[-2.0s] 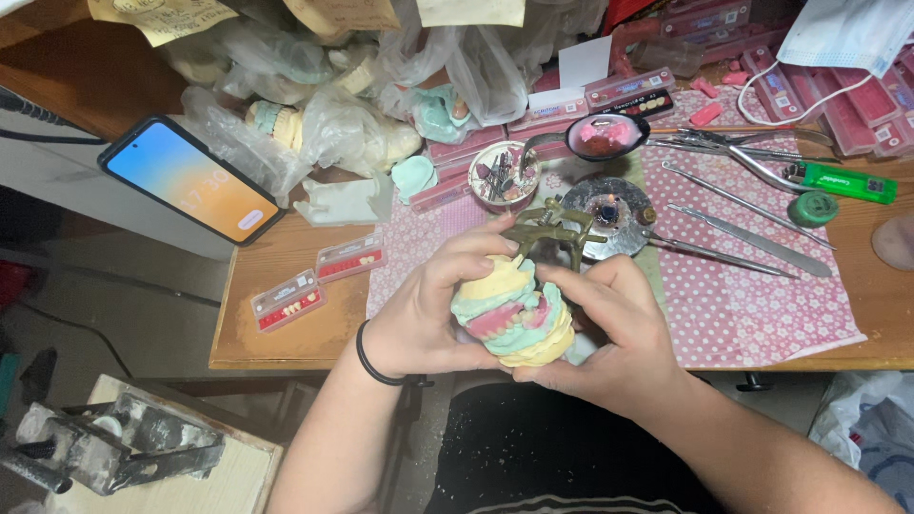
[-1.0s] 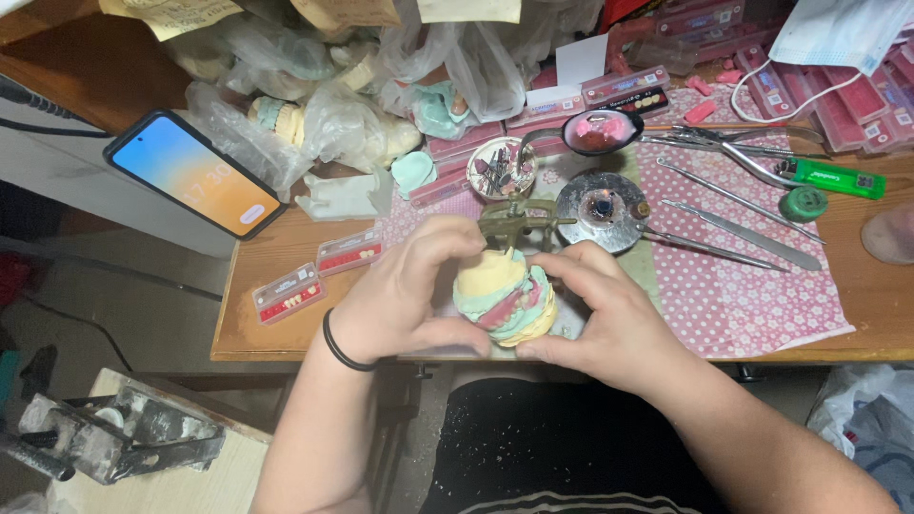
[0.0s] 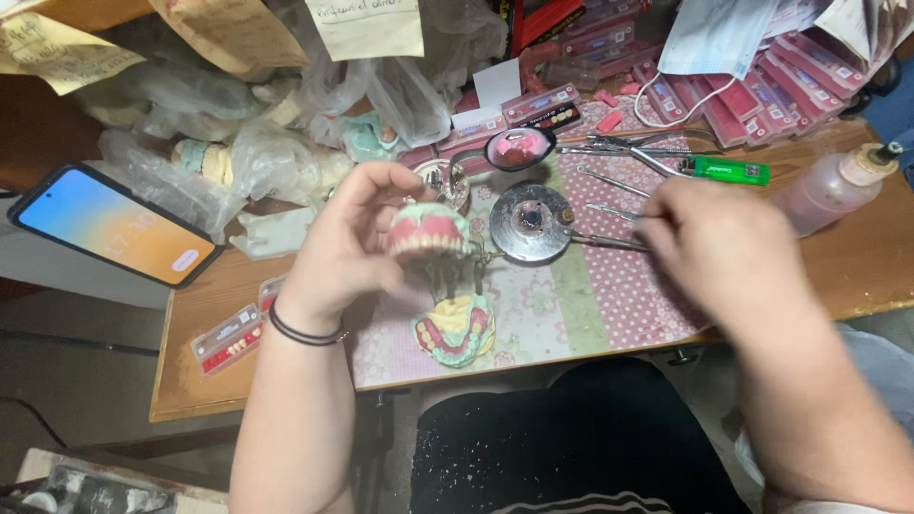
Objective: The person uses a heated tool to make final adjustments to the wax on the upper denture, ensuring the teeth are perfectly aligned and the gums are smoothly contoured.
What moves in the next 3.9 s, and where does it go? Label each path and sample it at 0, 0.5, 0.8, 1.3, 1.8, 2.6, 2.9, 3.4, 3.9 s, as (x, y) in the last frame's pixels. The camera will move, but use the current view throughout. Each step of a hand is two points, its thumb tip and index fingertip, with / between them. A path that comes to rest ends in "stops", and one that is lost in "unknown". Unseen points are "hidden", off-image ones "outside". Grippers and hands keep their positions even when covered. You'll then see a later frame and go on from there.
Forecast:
metal wax carving tool: (611, 243) (614, 277) (616, 298) (546, 315) (548, 316) (551, 320) (547, 323) (542, 323) (552, 321)
left hand: (416, 285)/(412, 187) (458, 261)/(456, 228) (457, 248)/(440, 229) (457, 251)/(445, 221) stops
right hand: (640, 223)/(659, 223) (657, 254)/(632, 248) (605, 281)/(607, 272) (545, 304)/(529, 309) (544, 308)/(528, 312) (546, 312)/(531, 319) (541, 313)/(528, 320) (535, 316)/(521, 321) (542, 313)/(528, 318)

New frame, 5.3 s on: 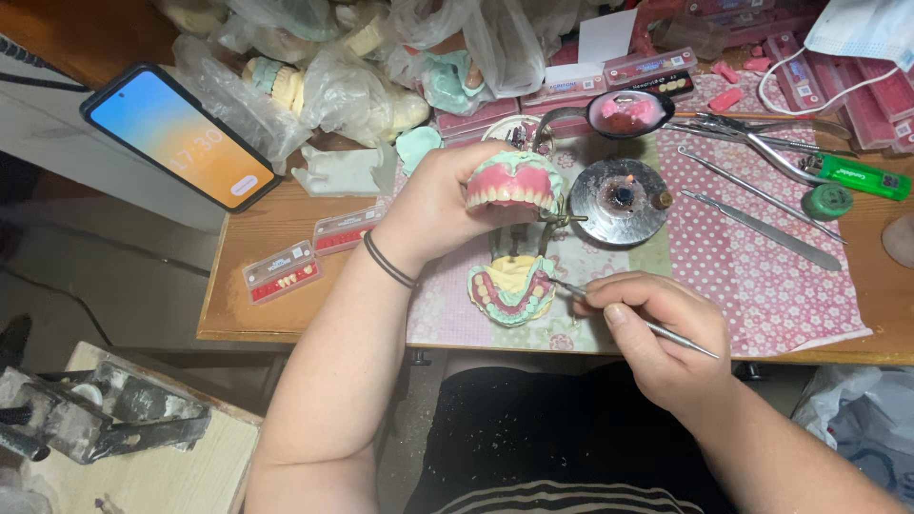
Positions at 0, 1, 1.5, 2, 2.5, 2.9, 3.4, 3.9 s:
articulator with wax denture models: (514, 237) (513, 243) (515, 240) (512, 232) (514, 228) (512, 233) (497, 221) (497, 216)
metal wax carving tool: (636, 317) (746, 157) (779, 166) (760, 241) (728, 242) stops
plastic alcohol torch bottle: (900, 238) (900, 238) (900, 238) (900, 238) (900, 238) outside (629, 301) (615, 295)
left hand: (540, 215)/(532, 178) (539, 218)/(534, 188) (540, 216)/(529, 193) (533, 208)/(531, 179) (529, 207)/(520, 162) (521, 202)/(505, 159) (511, 189)/(498, 140) (517, 188)/(505, 132)
right hand: (608, 299)/(592, 307) (762, 148)/(728, 139) (787, 156)/(760, 145) (770, 247)/(747, 236) (747, 250)/(738, 240) outside (598, 337)/(640, 266) (589, 331)/(631, 267)

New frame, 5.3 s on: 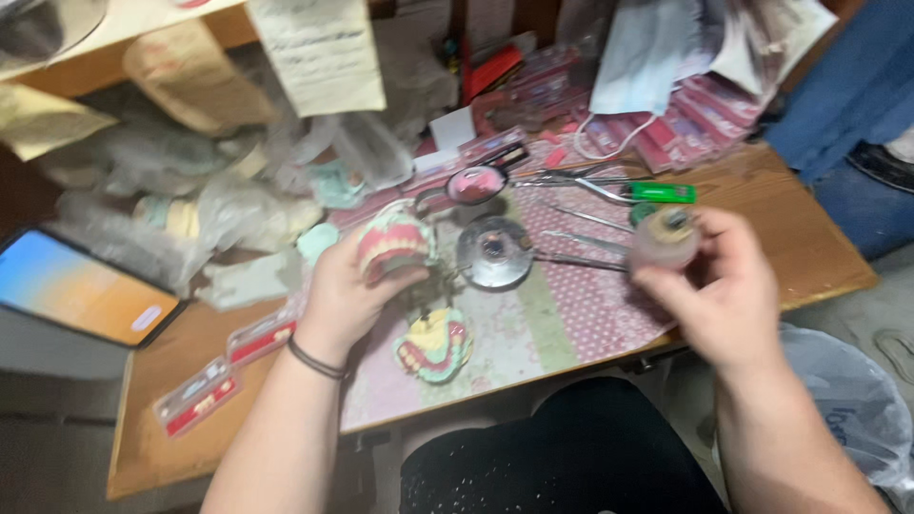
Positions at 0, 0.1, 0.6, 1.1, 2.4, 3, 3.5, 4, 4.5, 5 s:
flat steel scalpel: (593, 243) (593, 243) (593, 243) (593, 243) hidden (478, 323) stops
plastic alcohol torch bottle: (664, 246) (721, 222) stops
right hand: (639, 272)/(681, 221) (692, 245)/(739, 203) (687, 240)/(695, 246) (625, 260)/(623, 252) (607, 216)/(600, 208) (507, 336)/(501, 316) (505, 324)/(497, 321) (507, 334)/(502, 324) (507, 334)/(509, 323) (504, 329)/(513, 324)

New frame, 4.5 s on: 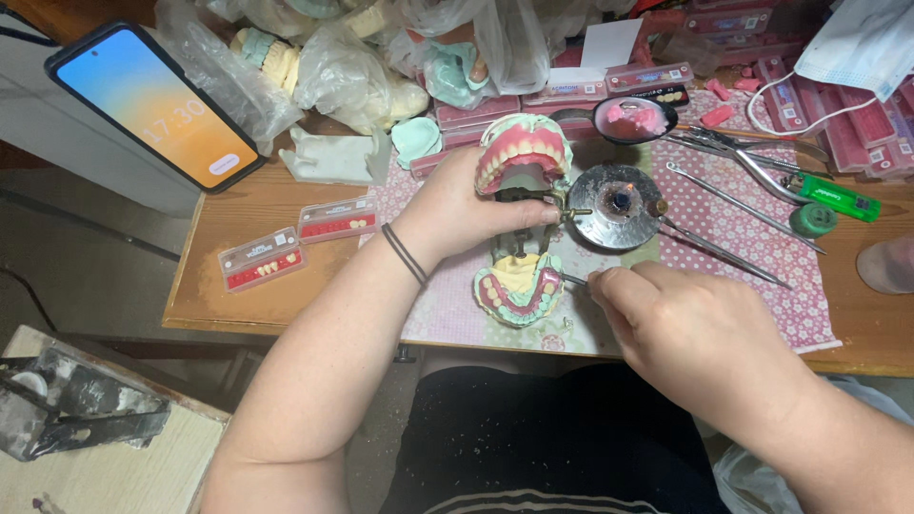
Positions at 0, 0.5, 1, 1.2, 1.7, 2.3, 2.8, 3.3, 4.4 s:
flat steel scalpel: (577, 280) (579, 278) (580, 278) (578, 283) (580, 285) (594, 279) (810, 268) outside outside
left hand: (556, 217)/(543, 184) (557, 214)/(540, 188) (557, 215)/(542, 184) (557, 216)/(543, 185) (558, 216)/(544, 186) (555, 219)/(544, 189) (546, 217)/(539, 185) (538, 208)/(543, 186) (529, 209)/(535, 177)
right hand: (606, 304)/(611, 293) (605, 298)/(615, 295) (604, 299)/(627, 298) (599, 304)/(605, 291) (601, 296)/(607, 293) (611, 280)/(606, 291) (805, 284)/(784, 282) outside outside

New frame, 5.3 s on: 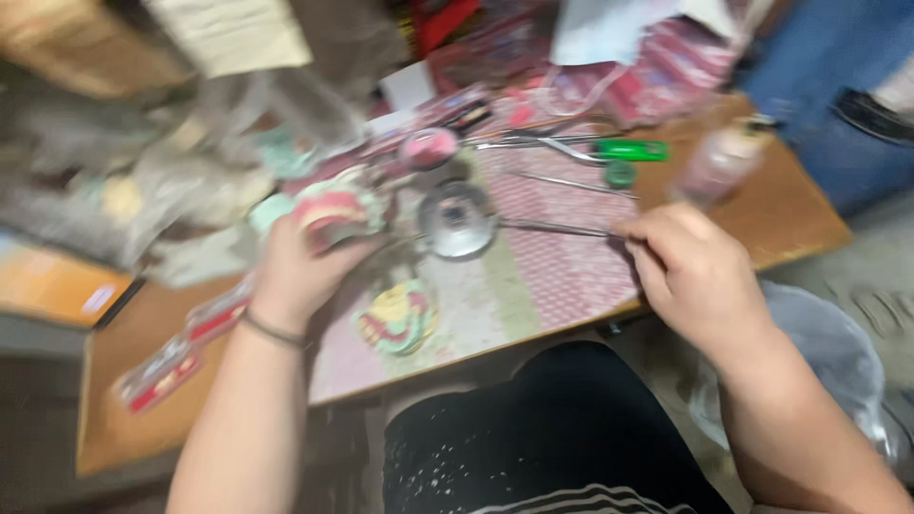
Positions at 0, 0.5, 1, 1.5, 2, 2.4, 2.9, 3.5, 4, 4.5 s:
articulator with wax denture models: (371, 268) (379, 280) (376, 273) (380, 295) (391, 312) (392, 312) (390, 314) (393, 313) (388, 311) (326, 290)
flat steel scalpel: (623, 237) (555, 204) (592, 208) stops
left hand: (383, 241)/(365, 224) (392, 259)/(378, 227) (287, 274)/(343, 188) (340, 304)/(332, 237) (359, 355)/(356, 292) (357, 359)/(356, 302) (348, 364)/(347, 313) (349, 363)/(347, 315) (385, 417)/(351, 301) (373, 346)/(352, 303)
right hand: (632, 241)/(619, 231) (560, 206)/(565, 203) (422, 361)/(425, 268) (409, 369)/(415, 285) (401, 376)/(423, 300) (399, 381)/(424, 297) (391, 379)/(426, 298) (388, 376)/(426, 299) (403, 377)/(418, 296) (406, 329)/(398, 286)

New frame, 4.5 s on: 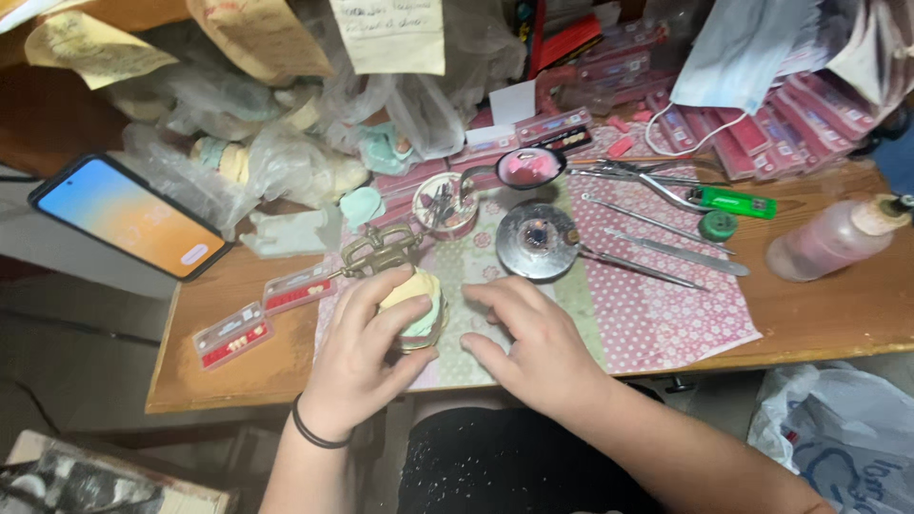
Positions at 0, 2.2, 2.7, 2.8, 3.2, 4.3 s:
clear case of denture teeth: hidden (597, 291) (572, 324) (564, 329) (572, 320) (576, 315)
left hand: (434, 348)/(425, 304) (449, 452)/(433, 424) (556, 345)/(557, 315) (557, 344)/(546, 319) (564, 340)/(551, 301) (550, 340)/(544, 309)
right hand: (468, 338)/(467, 294) (631, 291)/(627, 284) (590, 338)/(575, 302) (581, 342)/(570, 309) (589, 301)/(579, 289) (642, 302)/(606, 311)

